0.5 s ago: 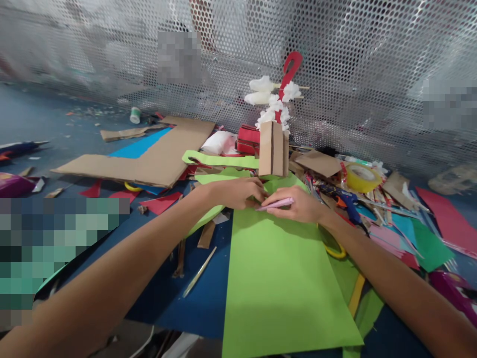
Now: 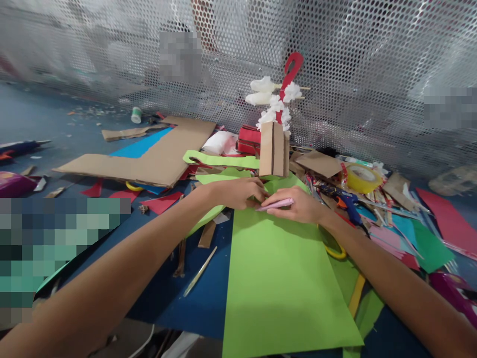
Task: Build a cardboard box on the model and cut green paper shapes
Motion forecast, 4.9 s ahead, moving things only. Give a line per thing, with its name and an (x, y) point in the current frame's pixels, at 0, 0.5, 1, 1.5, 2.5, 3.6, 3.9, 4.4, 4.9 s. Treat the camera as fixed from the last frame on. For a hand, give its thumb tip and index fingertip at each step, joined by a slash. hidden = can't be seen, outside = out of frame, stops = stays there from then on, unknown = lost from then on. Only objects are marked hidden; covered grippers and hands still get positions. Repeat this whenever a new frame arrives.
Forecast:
pink pen: (277, 205) (286, 200) (291, 197) (294, 195) (308, 177) (300, 193) (297, 192) (315, 186) (317, 186)
large light green paper sheet: (283, 273) (283, 273) (283, 273) (283, 273) (283, 273) (282, 270) (283, 269) (301, 266) (305, 268)
left hand: (259, 206)/(262, 215) (260, 207)/(270, 213) (259, 207)/(272, 210) (259, 206)/(274, 210) (259, 205)/(274, 210) (260, 205)/(273, 210) (261, 206)/(274, 211) (271, 204)/(274, 198) (271, 203)/(274, 199)
right hand: (269, 212)/(261, 208) (277, 209)/(275, 209) (280, 206)/(281, 208) (287, 204)/(291, 206) (297, 187)/(305, 194) (297, 197)/(302, 202) (298, 198)/(300, 201) (311, 190)/(321, 194) (312, 191)/(323, 193)

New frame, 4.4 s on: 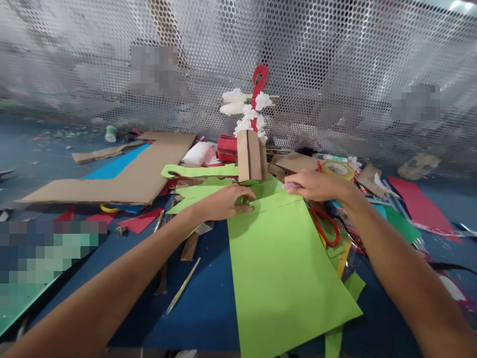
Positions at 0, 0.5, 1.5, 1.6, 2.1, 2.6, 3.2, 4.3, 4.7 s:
pink pen: (291, 186) (293, 186) (291, 188) (292, 188) (292, 187) (293, 190) (293, 192) (258, 192) (262, 197)
large light green paper sheet: (283, 265) (287, 265) (284, 265) (284, 265) (284, 263) (288, 268) (289, 273) (282, 256) (282, 256)
left hand: (252, 208)/(256, 202) (253, 208)/(257, 202) (250, 205)/(268, 199) (251, 204)/(266, 198) (252, 203)/(263, 199) (258, 209)/(266, 208) (294, 223)/(279, 217) (306, 243)/(286, 217) (305, 244)/(286, 218)
right hand: (287, 190)/(297, 193) (289, 191)/(300, 192) (289, 196)/(299, 194) (289, 196)/(299, 194) (289, 196)/(288, 195) (291, 200)/(293, 198) (292, 200)/(293, 200) (249, 202)/(250, 202) (255, 207)/(254, 210)

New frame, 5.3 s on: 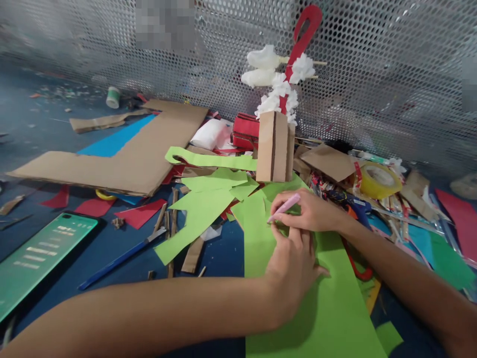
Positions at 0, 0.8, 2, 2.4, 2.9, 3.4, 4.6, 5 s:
pink pen: (285, 207) (285, 204) (286, 208) (300, 197) (335, 208) (330, 209) (338, 205) (342, 203)
right hand: (274, 218)/(272, 221) (274, 214)/(272, 216) (276, 219)/(273, 222) (285, 209)/(282, 211) (326, 221)/(316, 224) (325, 223)/(314, 224) (334, 220)/(330, 222) (339, 219)/(339, 222)

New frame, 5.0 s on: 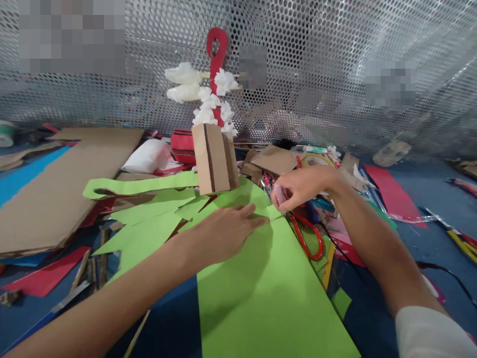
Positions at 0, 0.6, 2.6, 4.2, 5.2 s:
pink pen: (280, 197) (272, 193) (224, 212) hidden hidden
large light green paper sheet: (259, 283) hidden (287, 165) (155, 149) (68, 134)
yellow-handled scissors: hidden hidden (286, 252) (289, 224) hidden
right hand: (285, 212)/(287, 214) (273, 186)/(263, 188) unknown

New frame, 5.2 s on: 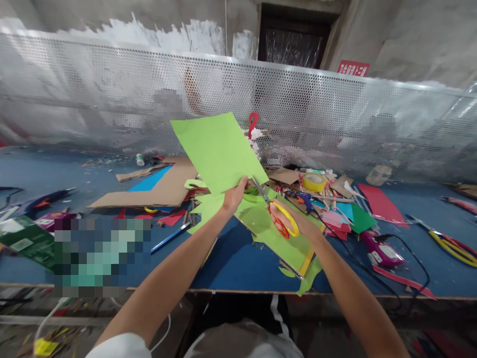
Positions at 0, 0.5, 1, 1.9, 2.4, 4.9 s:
large light green paper sheet: (218, 153) (231, 155) (232, 156) (229, 157) (233, 149) (258, 162)
left hand: (245, 177)/(249, 187) (252, 179)/(256, 189) (254, 179)/(257, 188) (253, 180)/(256, 188) (252, 177)/(251, 187) (254, 179)/(249, 168)

